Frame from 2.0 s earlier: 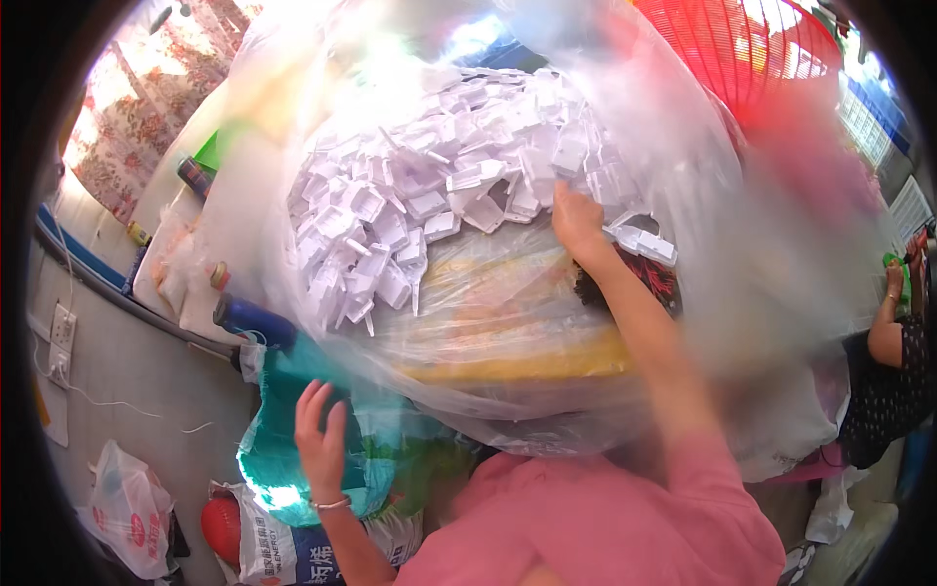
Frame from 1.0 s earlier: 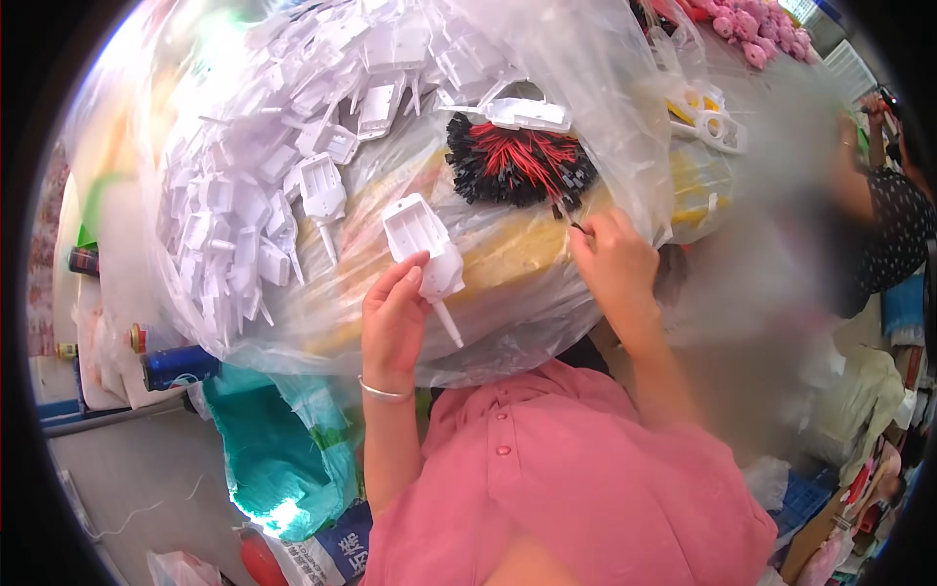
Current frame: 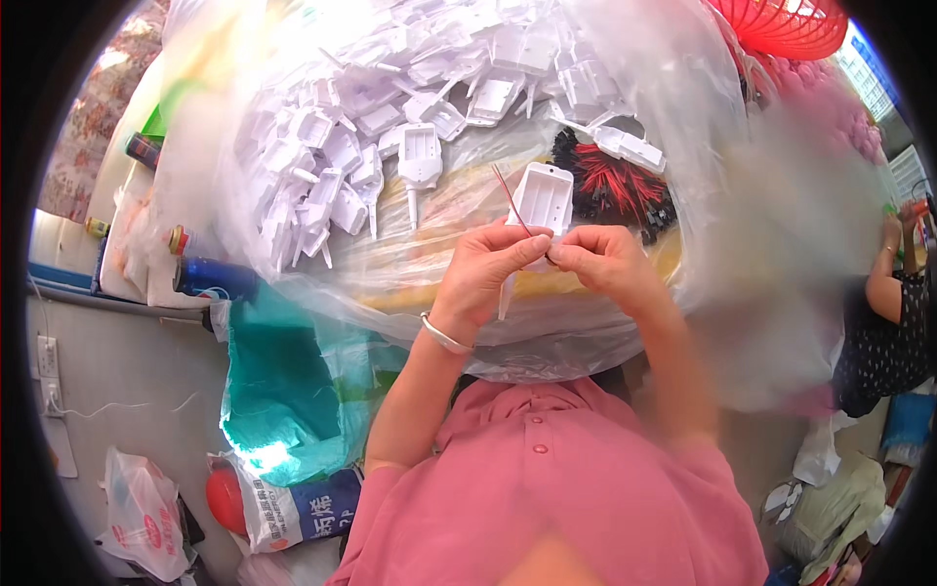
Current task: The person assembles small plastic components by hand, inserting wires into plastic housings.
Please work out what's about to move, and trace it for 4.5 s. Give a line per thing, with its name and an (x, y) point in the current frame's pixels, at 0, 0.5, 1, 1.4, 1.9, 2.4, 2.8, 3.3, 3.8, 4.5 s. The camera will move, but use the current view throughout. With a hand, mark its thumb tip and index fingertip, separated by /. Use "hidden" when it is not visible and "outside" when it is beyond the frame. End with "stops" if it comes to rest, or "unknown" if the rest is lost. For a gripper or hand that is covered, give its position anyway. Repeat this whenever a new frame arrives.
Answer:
white plastic housing: (539, 208) (491, 198) (477, 202) (514, 207) (503, 209) (492, 217) (497, 215) (506, 214) (508, 215) (547, 213)
red and black wire: (536, 237) (551, 247) (526, 251) (534, 243) (533, 248) (542, 229) (533, 215) (535, 214) (532, 215) (563, 225)
left hand: (539, 241)/(546, 239) (497, 233)/(501, 225) (473, 238)/(480, 234) (525, 246)/(529, 245) (521, 253)/(522, 249) (491, 244)/(459, 202) (511, 251)/(476, 208) (522, 255)/(488, 210) (526, 260)/(491, 210) (532, 262)/(508, 209)
right hand: (553, 251)/(553, 260) (599, 257)/(603, 266) (623, 208)/(628, 195) (541, 252)/(538, 237) (544, 254)/(548, 249) (555, 236)/(558, 235) (540, 224)/(546, 221) (543, 221)/(550, 221) (539, 222)/(547, 222) (543, 223)/(547, 208)

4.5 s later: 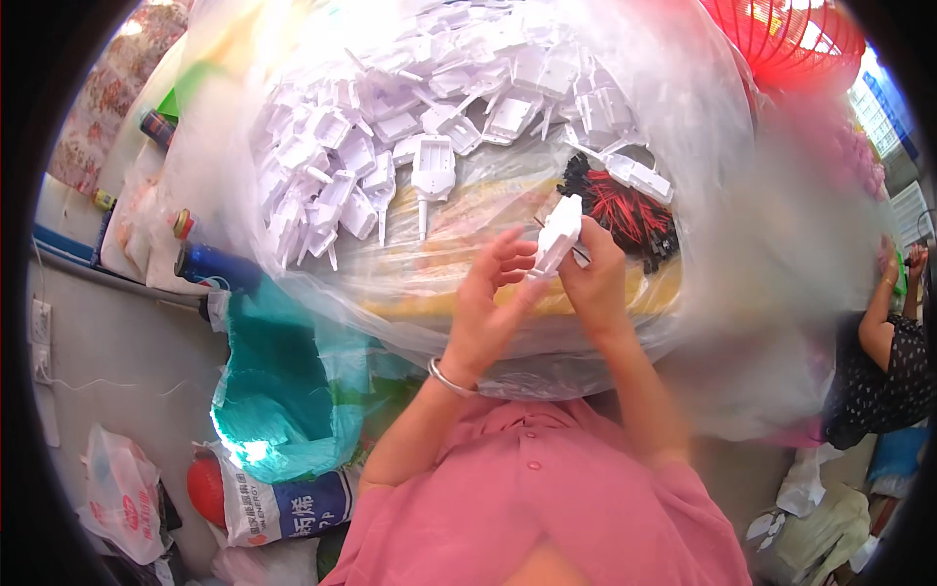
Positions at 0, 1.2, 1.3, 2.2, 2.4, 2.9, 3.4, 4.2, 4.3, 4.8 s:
white plastic housing: (558, 236) (529, 279) (527, 280) (523, 295) (518, 296) (519, 302) (519, 301) (517, 309) stops
red and black wire: (572, 249) (529, 245) (528, 246) (519, 251) (519, 253) (524, 258) (525, 261) (515, 270) stops
left hand: (540, 283)/(521, 229) (523, 262)/(524, 242) (525, 264)/(525, 245) (518, 268)/(526, 262) (517, 266)/(522, 264) (517, 267)/(527, 262) (516, 270)/(526, 265) (520, 280)/(528, 272) (519, 278)/(526, 268) (516, 279)/(520, 274)
right hand: (554, 246)/(558, 231) (535, 248)/(537, 243) (535, 247)/(537, 243) (530, 259)/(525, 247) (529, 262)/(524, 246) (531, 268)/(528, 245) (529, 275)/(532, 253) (531, 283)/(530, 265) (531, 282)/(529, 264) (527, 279)/(524, 252)

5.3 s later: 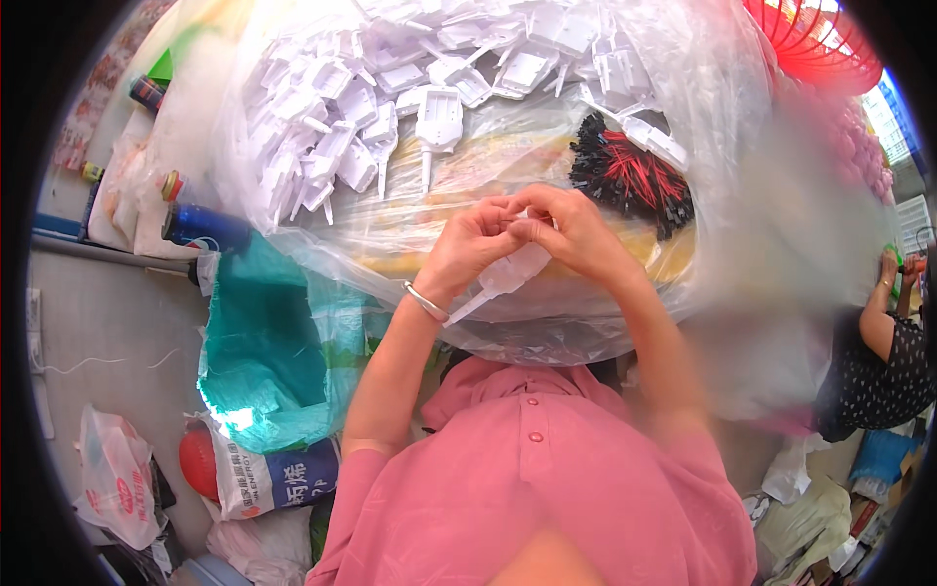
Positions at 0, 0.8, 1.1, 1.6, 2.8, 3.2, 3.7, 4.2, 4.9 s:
left hand: (524, 235)/(530, 230) (518, 227)/(520, 223) (521, 232)/(528, 218) (521, 228)/(526, 228) (515, 224)/(516, 217) (510, 224)/(511, 215) (514, 228)/(514, 221) (508, 220)/(523, 218) (513, 222)/(518, 211)
right hand: (519, 227)/(515, 213) (528, 221)/(529, 195) (506, 217)/(509, 193) (534, 219)/(524, 213) (532, 222)/(531, 217) (527, 231)/(525, 223) (530, 229)/(527, 217) (530, 215)/(528, 205) (539, 224)/(535, 233)

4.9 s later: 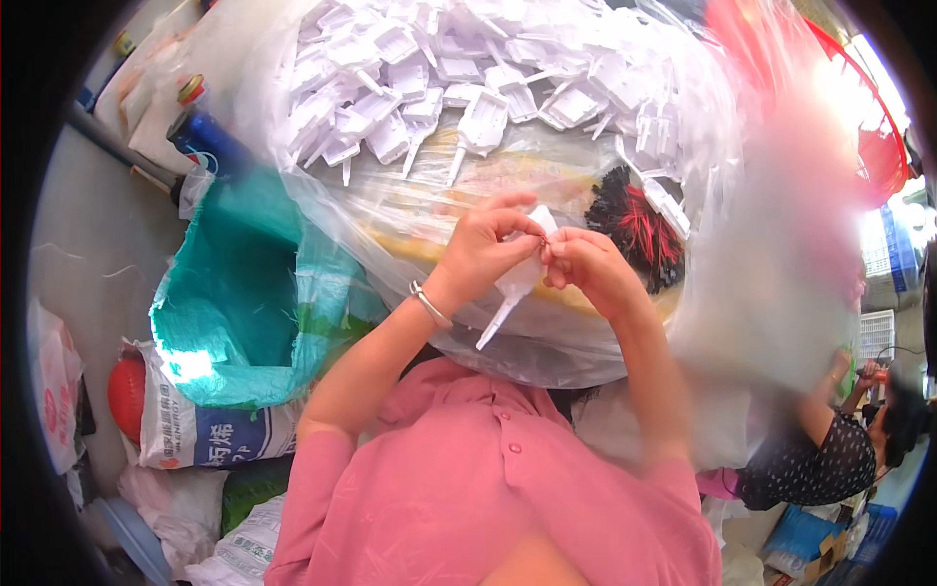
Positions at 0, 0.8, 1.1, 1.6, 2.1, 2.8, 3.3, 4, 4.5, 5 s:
white plastic housing: (524, 264) (533, 276) (530, 281) (526, 275) (327, 290) hidden hidden hidden hidden hidden
red and black wire: (545, 243) (546, 233) (545, 232) (544, 219) hidden hidden hidden hidden hidden hidden
white plastic housing: (482, 123) (482, 123) (482, 123) (482, 123) (482, 123) (451, 206) (501, 238) (550, 229) (527, 210) (533, 220)
red and black wire: hidden hidden hidden hidden hidden hidden hidden (559, 240) (569, 256) (562, 262)
left hand: (532, 240)/(539, 232) (540, 240)/(551, 227) (541, 248)/(554, 236) (540, 234)/(553, 232) (304, 264)/(315, 264) (430, 212)/(425, 164) (484, 245)/(504, 206) (561, 250)/(568, 247) (545, 244)/(546, 237) (546, 257)/(547, 256)
right hand: (556, 249)/(549, 256) (555, 233)/(557, 223) (552, 235)/(558, 228) (554, 202)/(561, 201) (410, 190)/(415, 186) (467, 261)/(453, 224) (645, 268)/(652, 259) (585, 269)/(587, 258) (586, 268)/(596, 247) (568, 276)/(574, 265)

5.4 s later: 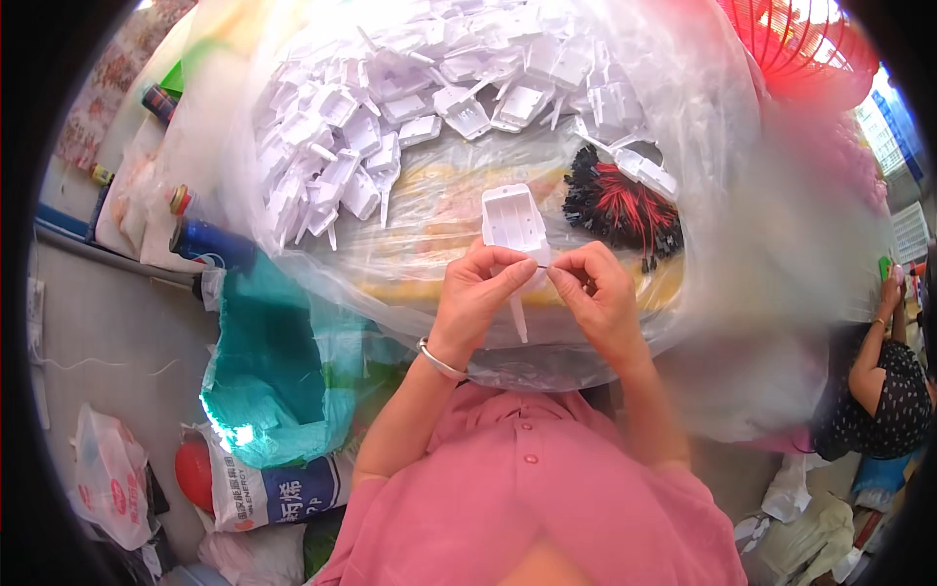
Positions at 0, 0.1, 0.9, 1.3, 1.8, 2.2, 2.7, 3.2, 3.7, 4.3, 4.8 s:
white plastic housing: (514, 229) (514, 228) (514, 223) (521, 221) (523, 221) (523, 221) (524, 222) (526, 222) (527, 224) (525, 226) (565, 237)
red and black wire: (545, 267) (549, 260) (550, 228) (552, 225) (551, 225) (550, 225) (550, 226) (547, 230) (550, 228) (543, 232) (531, 230)
left hand: (529, 269)/(531, 264) (522, 265)/(525, 247) (527, 259)/(498, 212) (534, 264)/(502, 212) (537, 264)/(507, 213) (537, 267)/(506, 212) (537, 267)/(508, 214) (538, 268)/(511, 216) (539, 270)/(513, 218) (536, 270)/(510, 217) (528, 246)/(523, 220)
right hand: (557, 274)/(561, 270) (565, 268)/(569, 266) (556, 236)/(562, 234) (559, 234)/(564, 230) (557, 237)/(565, 234) (557, 239)/(565, 236) (557, 239)/(563, 235) (555, 245)/(557, 239) (559, 238)/(565, 235) (550, 242)/(556, 239) (559, 237)/(555, 214)

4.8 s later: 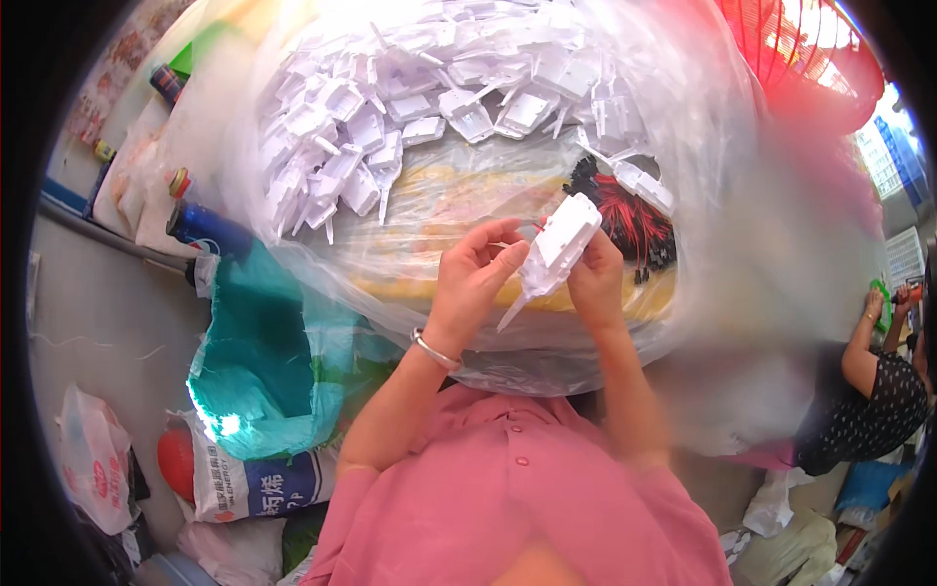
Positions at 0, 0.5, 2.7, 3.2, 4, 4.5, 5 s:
white plastic housing: (559, 245) (542, 237) (501, 282) (503, 279) stops
red and black wire: (527, 234) (524, 228) (507, 249) stops
left hand: (524, 250)/(520, 225) (522, 228)/(521, 227) (506, 257)/(509, 254) stops
right hand: (554, 243)/(552, 221) (546, 247)/(556, 212) (515, 253)/(511, 238) (515, 243)/(520, 235) (519, 248)/(523, 246) (515, 260)/(516, 255) (518, 254)/(523, 247)

